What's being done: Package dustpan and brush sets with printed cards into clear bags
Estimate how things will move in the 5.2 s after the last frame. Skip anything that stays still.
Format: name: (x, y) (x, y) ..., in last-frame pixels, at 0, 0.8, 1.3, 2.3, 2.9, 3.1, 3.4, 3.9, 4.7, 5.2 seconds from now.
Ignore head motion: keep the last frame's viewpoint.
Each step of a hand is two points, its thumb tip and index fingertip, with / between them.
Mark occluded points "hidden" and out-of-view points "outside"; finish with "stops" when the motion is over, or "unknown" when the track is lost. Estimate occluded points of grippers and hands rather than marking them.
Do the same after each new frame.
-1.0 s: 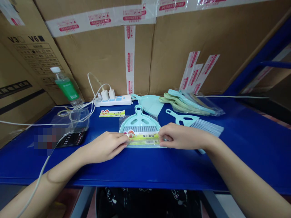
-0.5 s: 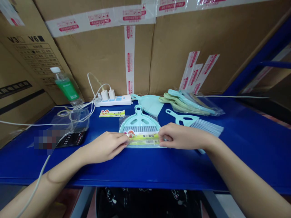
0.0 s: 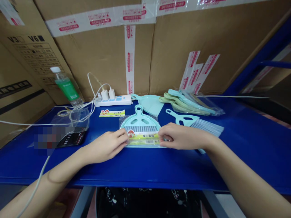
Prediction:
left hand: (126, 143)/(127, 146) (126, 140)/(127, 145) (125, 140)/(128, 143) (121, 138)/(125, 133) (119, 137)/(125, 134) (120, 138)/(129, 137) (121, 138)/(133, 136) (121, 139)/(136, 137) (125, 138)/(136, 136) (127, 139)/(136, 137)
right hand: (163, 143)/(168, 147) (162, 143)/(168, 145) (163, 142)/(169, 142) (165, 140)/(166, 139) (167, 140)/(169, 139) (166, 138)/(170, 138) (164, 135)/(165, 136) (148, 138)/(139, 139) (153, 138)/(139, 139) (154, 138)/(141, 141)

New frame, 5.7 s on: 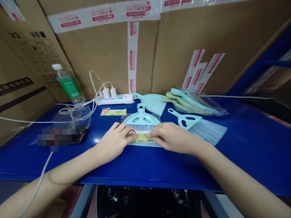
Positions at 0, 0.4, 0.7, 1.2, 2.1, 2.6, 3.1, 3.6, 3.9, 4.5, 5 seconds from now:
left hand: (126, 137)/(137, 136) (122, 135)/(132, 135) (117, 134)/(127, 136) (115, 131)/(120, 137) (124, 134)/(124, 135) (127, 138)/(132, 135) (131, 141)/(139, 137) (129, 141)/(139, 136) (130, 143)/(141, 139) (123, 139)/(132, 139) (118, 134)/(124, 136)
right hand: (156, 136)/(146, 141) (162, 135)/(150, 138) (169, 134)/(155, 138) (172, 131)/(162, 138) (166, 130)/(161, 138) (157, 135)/(146, 138) (155, 135)/(144, 139) (155, 134)/(142, 135) (155, 136)/(141, 138) (166, 133)/(154, 138) (170, 131)/(164, 141)

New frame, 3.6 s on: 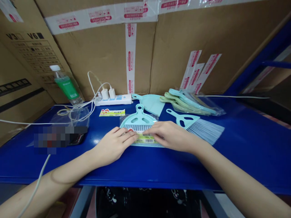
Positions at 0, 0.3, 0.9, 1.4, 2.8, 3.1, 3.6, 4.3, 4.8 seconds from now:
left hand: (127, 141)/(138, 137) (129, 143)/(140, 139) (121, 139)/(130, 139) (117, 135)/(123, 137) (123, 141)/(134, 138) (123, 141)/(135, 137) (116, 135)/(122, 137) (120, 134)/(120, 135) (120, 138)/(121, 137)
right hand: (153, 134)/(141, 136) (154, 136)/(140, 139) (165, 133)/(152, 139) (168, 132)/(162, 141) (154, 136)/(141, 137) (155, 136)/(142, 137) (166, 130)/(159, 139) (161, 131)/(163, 132) (156, 121)/(156, 114)

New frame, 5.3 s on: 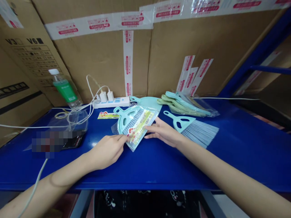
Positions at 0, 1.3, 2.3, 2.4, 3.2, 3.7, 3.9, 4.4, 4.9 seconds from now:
bagged light blue dustpan and brush set with card: (135, 122) (143, 116) (179, 95) (179, 96) (185, 96) (185, 96) (186, 97) (186, 98) (184, 99)
left hand: (122, 144)/(127, 145) (122, 139)/(130, 126) (122, 139)/(128, 137) stops
right hand: (143, 127)/(141, 117) (152, 126)/(155, 102) (186, 94)/(184, 94) (185, 95)/(184, 95) (178, 102)/(182, 102) (192, 105)/(184, 97) (185, 106)/(183, 95) (177, 107)/(184, 101) (179, 107)/(181, 102)

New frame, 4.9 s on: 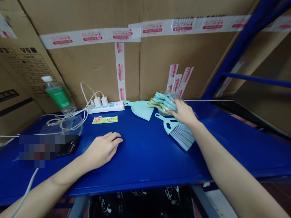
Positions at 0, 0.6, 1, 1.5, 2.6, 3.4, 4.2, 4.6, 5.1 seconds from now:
light blue dustpan: (142, 109) (142, 109) (142, 109) (142, 110) (138, 114) (132, 128) stops
left hand: (117, 143)/(122, 142) (117, 144)/(127, 140) (131, 135)/(136, 133) (138, 126)/(145, 121) (140, 125)/(141, 127) (133, 146)/(139, 143) (133, 146)/(137, 145) stops
right hand: (167, 110)/(169, 105) (167, 111)/(165, 100) (163, 111)/(165, 98) (163, 112)/(159, 99) (170, 109)/(160, 106) (172, 110)/(159, 108) (160, 113)/(158, 112) (159, 118)/(159, 116) (159, 118)/(159, 118)

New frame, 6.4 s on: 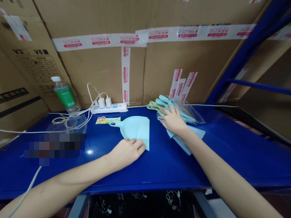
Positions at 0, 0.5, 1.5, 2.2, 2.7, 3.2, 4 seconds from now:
light blue dustpan: (135, 130) (135, 130) (135, 130) (135, 130) (135, 130) (134, 133) (143, 147)
light blue hand brush: (177, 135) (177, 135) (177, 135) (177, 135) (175, 135) (172, 134) (156, 140)
left hand: (136, 148)/(140, 146) (136, 148)/(140, 146) (138, 149)/(140, 147) (137, 149)/(140, 147) (136, 149)/(140, 147) (140, 153)/(145, 149) (154, 173)/(161, 169)
right hand: (161, 121)/(159, 121) (161, 119)/(158, 120) (159, 122)/(161, 125) (161, 118)/(163, 119) (161, 124)/(160, 126) (156, 127)/(151, 125) (140, 135)/(133, 127)

